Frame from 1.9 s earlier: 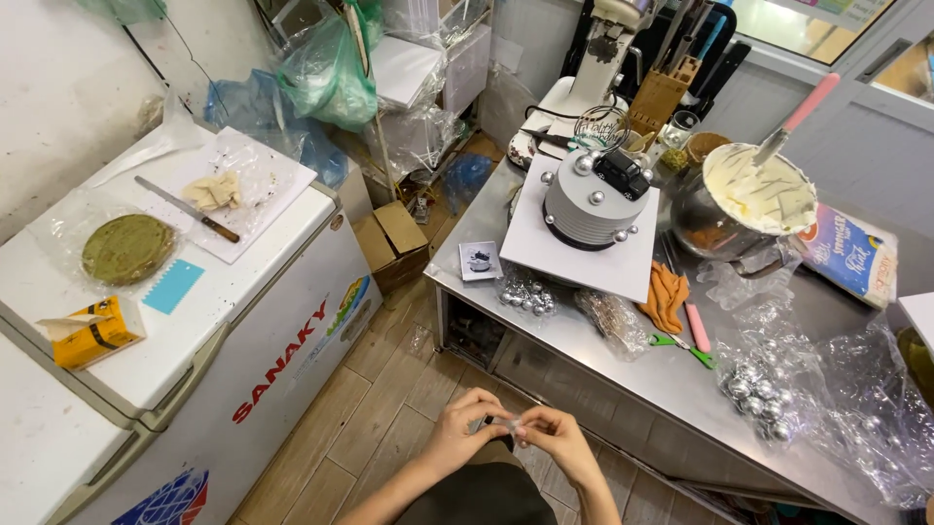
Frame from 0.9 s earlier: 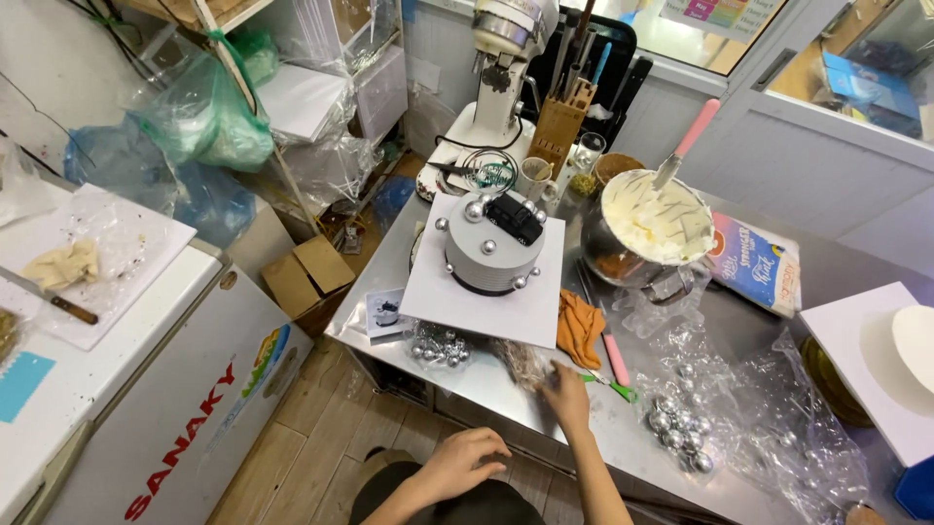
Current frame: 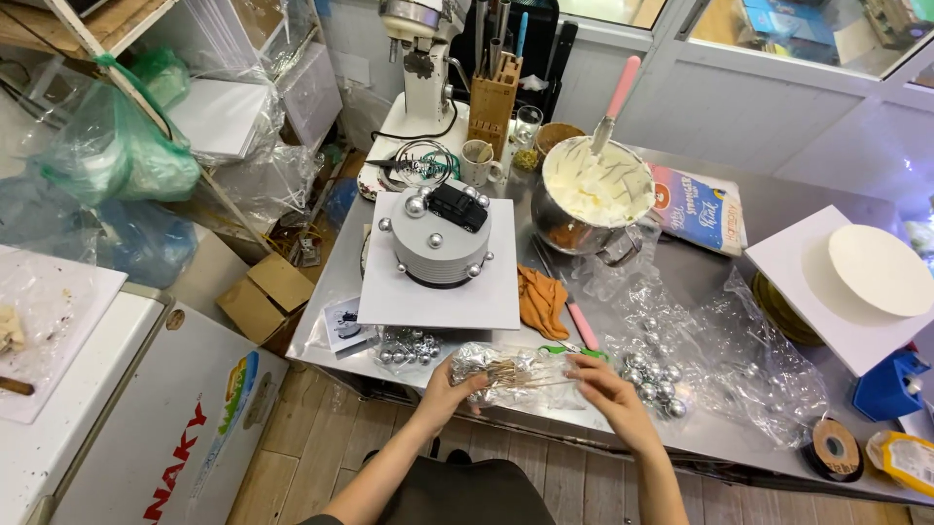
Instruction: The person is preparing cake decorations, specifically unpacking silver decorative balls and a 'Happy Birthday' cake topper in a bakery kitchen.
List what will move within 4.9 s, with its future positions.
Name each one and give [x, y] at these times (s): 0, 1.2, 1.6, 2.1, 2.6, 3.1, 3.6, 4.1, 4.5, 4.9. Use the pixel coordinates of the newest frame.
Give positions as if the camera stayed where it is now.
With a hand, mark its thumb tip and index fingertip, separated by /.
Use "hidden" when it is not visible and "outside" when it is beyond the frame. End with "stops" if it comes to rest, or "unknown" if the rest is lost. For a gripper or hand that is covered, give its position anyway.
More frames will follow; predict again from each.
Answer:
clear bag of silver star picks: [504, 375] [459, 430] [476, 394] [462, 356] stops
silver star pick: hidden hidden [555, 339] [563, 359] [501, 345] [494, 363] [488, 371] [482, 376] [487, 368] [483, 366]
left hand: [485, 379]/[481, 355] [470, 401]/[462, 374] [460, 385]/[468, 388] [489, 372]/[470, 353] [461, 349]/[481, 341] [485, 362]/[486, 358] [490, 376]/[480, 371] [481, 379]/[476, 371] [479, 372]/[479, 355] [470, 365]/[475, 354]
right hand: [584, 383]/[572, 375] [549, 371]/[552, 367] [577, 338]/[582, 338] [574, 356]/[579, 357] [518, 361]/[517, 354] [506, 367]/[504, 353] [497, 373]/[494, 365] [495, 373]/[492, 366] [501, 367]/[496, 357] [500, 361]/[493, 356]

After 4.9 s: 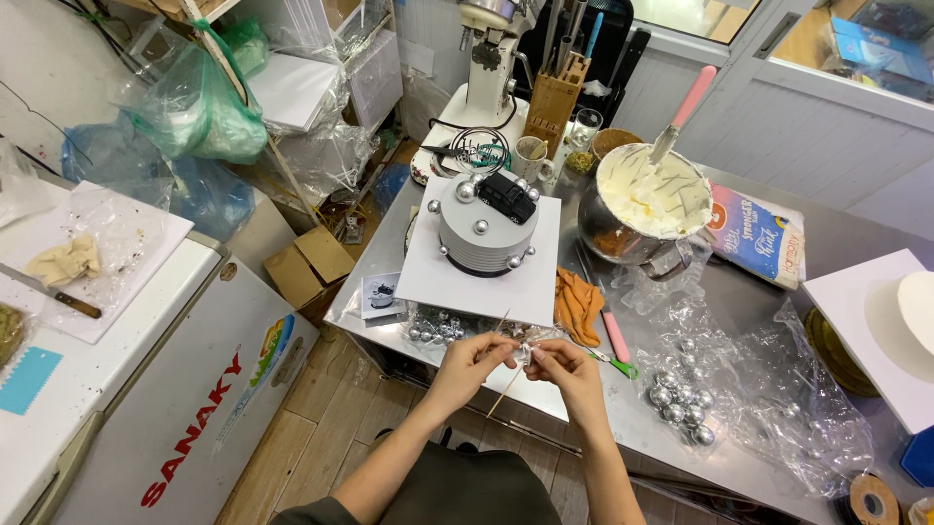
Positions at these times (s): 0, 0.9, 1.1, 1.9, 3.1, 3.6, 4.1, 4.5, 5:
silver star pick: [521, 356] [495, 346] [493, 348] [641, 188] [562, 183] [550, 176] stops
silver star pick: [499, 330] hidden hidden [463, 330] [438, 346] [431, 348] [468, 372] [494, 359] [520, 349]
left hand: [510, 352]/[516, 342] [498, 351]/[497, 344] [495, 352]/[497, 345] [463, 338]/[470, 336] [438, 352]/[443, 349] [431, 351]/[438, 343] [457, 367]/[476, 342] [458, 356]/[463, 357] [456, 349]/[460, 353]
right hand: [538, 354]/[531, 349] [514, 356]/[513, 342] [511, 360]/[513, 338] [653, 200]/[664, 188] [553, 199]/[557, 181] [558, 197]/[560, 183] [470, 382]/[459, 375] [500, 367]/[498, 359] [523, 354]/[519, 320]

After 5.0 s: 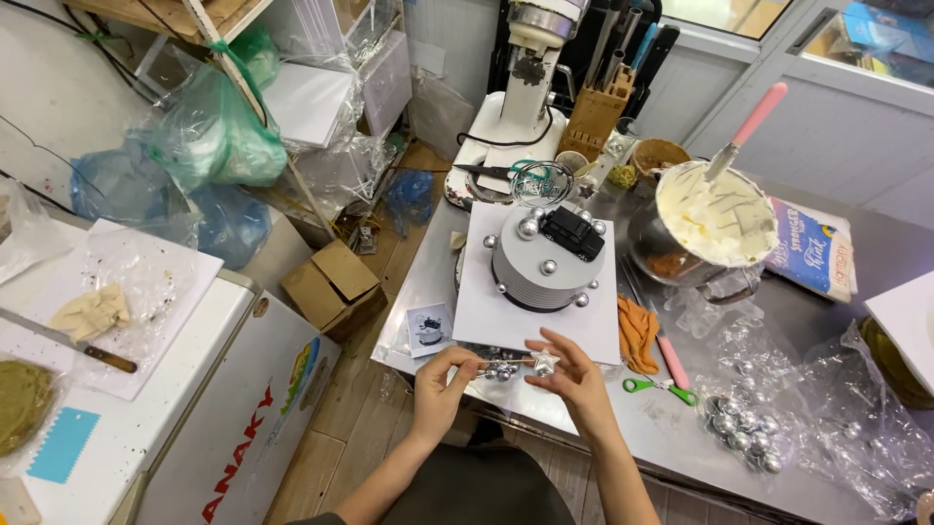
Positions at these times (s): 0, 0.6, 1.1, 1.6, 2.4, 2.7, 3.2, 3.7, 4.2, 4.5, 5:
silver star pick: [543, 362] [576, 345] [667, 256] [640, 194] [598, 211] [593, 214] [590, 214] [572, 192] [574, 193] [632, 211] [632, 211]
left hand: [476, 362]/[480, 366] [486, 402]/[488, 396] [493, 373]/[496, 347] [474, 369]/[473, 348] [469, 365]/[467, 353] [468, 364]/[467, 353] [467, 364]/[466, 354] [466, 367]/[465, 357] [469, 367]/[467, 357] [469, 357]/[470, 342] [453, 354]/[453, 327]
right hand: [546, 367]/[541, 331] [586, 349]/[584, 336] [669, 266]/[671, 259] [651, 193]/[655, 191] [605, 213]/[609, 214] [599, 216]/[603, 215] [596, 214]/[602, 213] [575, 191]/[580, 185] [583, 189]/[584, 181] [667, 226]/[665, 219] [618, 362]/[615, 370]

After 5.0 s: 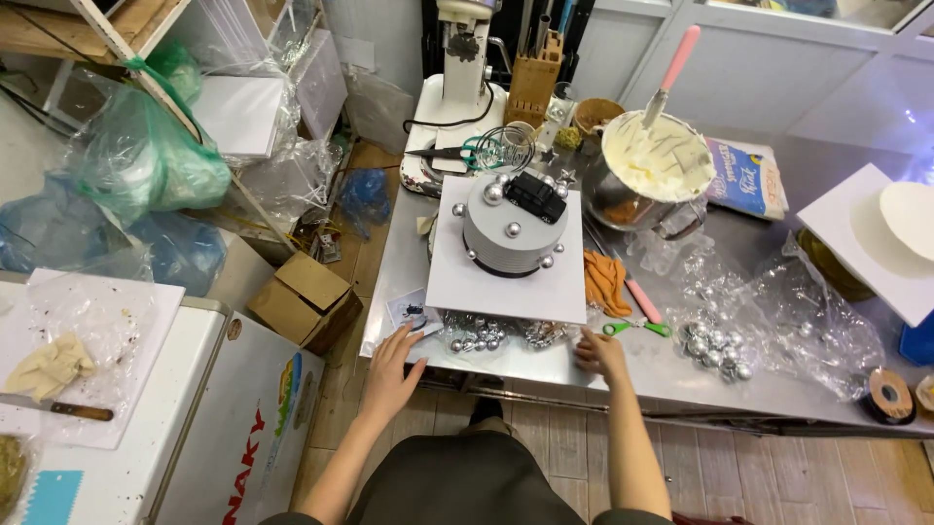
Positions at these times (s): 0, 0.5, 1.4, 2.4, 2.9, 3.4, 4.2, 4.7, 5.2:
clear bag of silver star picks: [550, 334] [550, 334] [560, 346] [577, 349] [541, 351] stops
silver star pick: hidden hidden hidden [623, 345] [571, 354] [497, 367] [544, 183] [535, 203] [545, 189]
left hand: [424, 359]/[418, 332] [401, 402]/[396, 378] [512, 381]/[522, 350] [547, 371]/[545, 356] [566, 347]/[558, 349] [496, 375]/[492, 367] [462, 376]/[450, 350] stops
right hand: [584, 328]/[583, 337] [579, 342]/[579, 362] [581, 364]/[582, 352] [662, 376]/[670, 376] [595, 388]/[599, 382] [509, 363]/[510, 356] [547, 173]/[554, 169] [537, 201]/[544, 196] [550, 189]/[556, 184]

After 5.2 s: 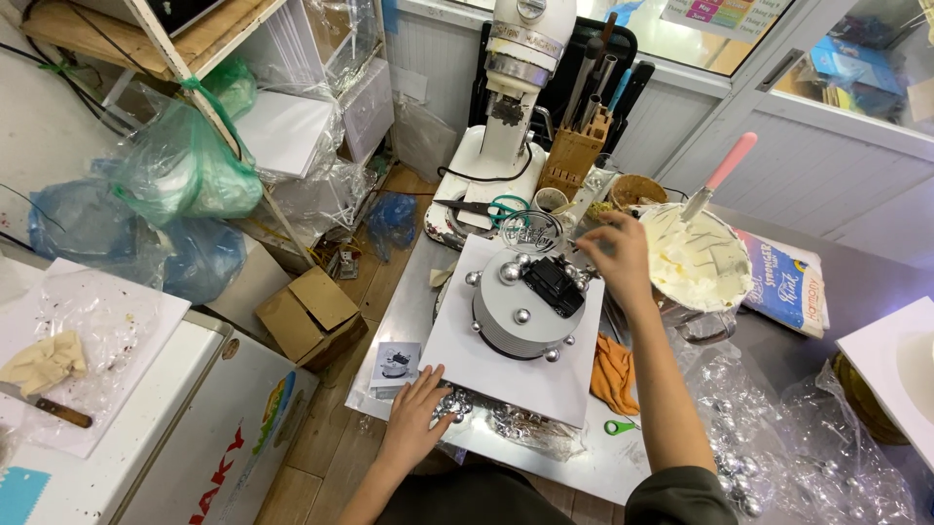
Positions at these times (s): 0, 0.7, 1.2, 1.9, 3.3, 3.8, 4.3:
left hand: [453, 416]/[447, 393] [449, 415]/[447, 391] [446, 407]/[445, 384] [445, 403]/[444, 383] [395, 377]/[388, 355] [401, 381]/[396, 349] [439, 371]/[432, 332]
right hand: [576, 248]/[583, 244] [579, 242]/[584, 234] [583, 240]/[587, 236] [588, 241]/[592, 237] [622, 304]/[625, 293] [619, 447]/[618, 443] [605, 450]/[604, 446]

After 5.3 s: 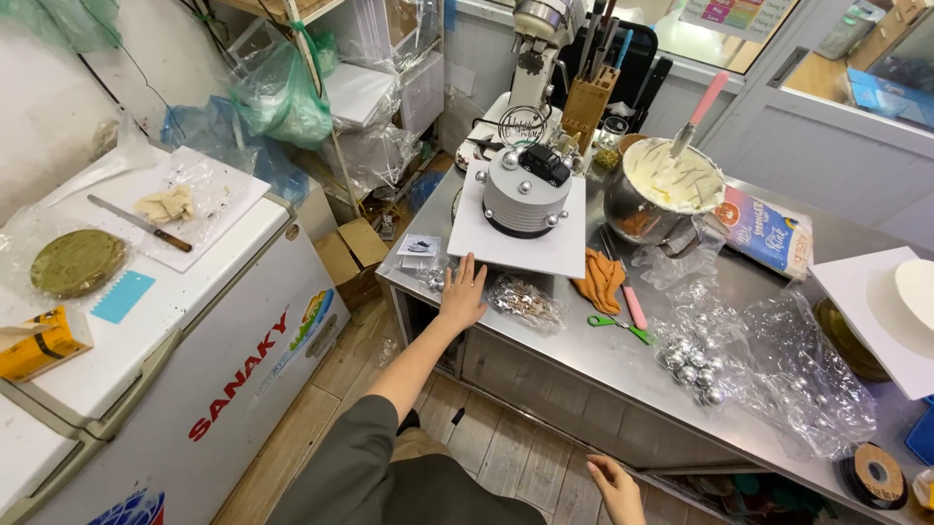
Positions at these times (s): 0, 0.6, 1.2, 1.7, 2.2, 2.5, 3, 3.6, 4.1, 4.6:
clear bag of silver star picks: [524, 302] [524, 302] [524, 302] [524, 302] [524, 302] [524, 302] [464, 253] [464, 223] [424, 188] [415, 177]
left hand: [483, 307]/[483, 265] [459, 359]/[452, 319] [392, 305]/[384, 264] [410, 305]/[404, 268] [410, 309]/[397, 273] [411, 315]/[407, 284] [417, 324]/[413, 291] [414, 329]/[412, 294] [406, 324]/[407, 296] [406, 319]/[405, 292]
right hand: [589, 463]/[589, 456] [551, 412]/[547, 405] [515, 364]/[523, 358] [519, 394]/[522, 393] [531, 381]/[531, 380] [559, 372]/[567, 375] [555, 349]/[562, 360] [597, 381]/[608, 387] [575, 360]/[581, 357] [567, 344]/[581, 338]

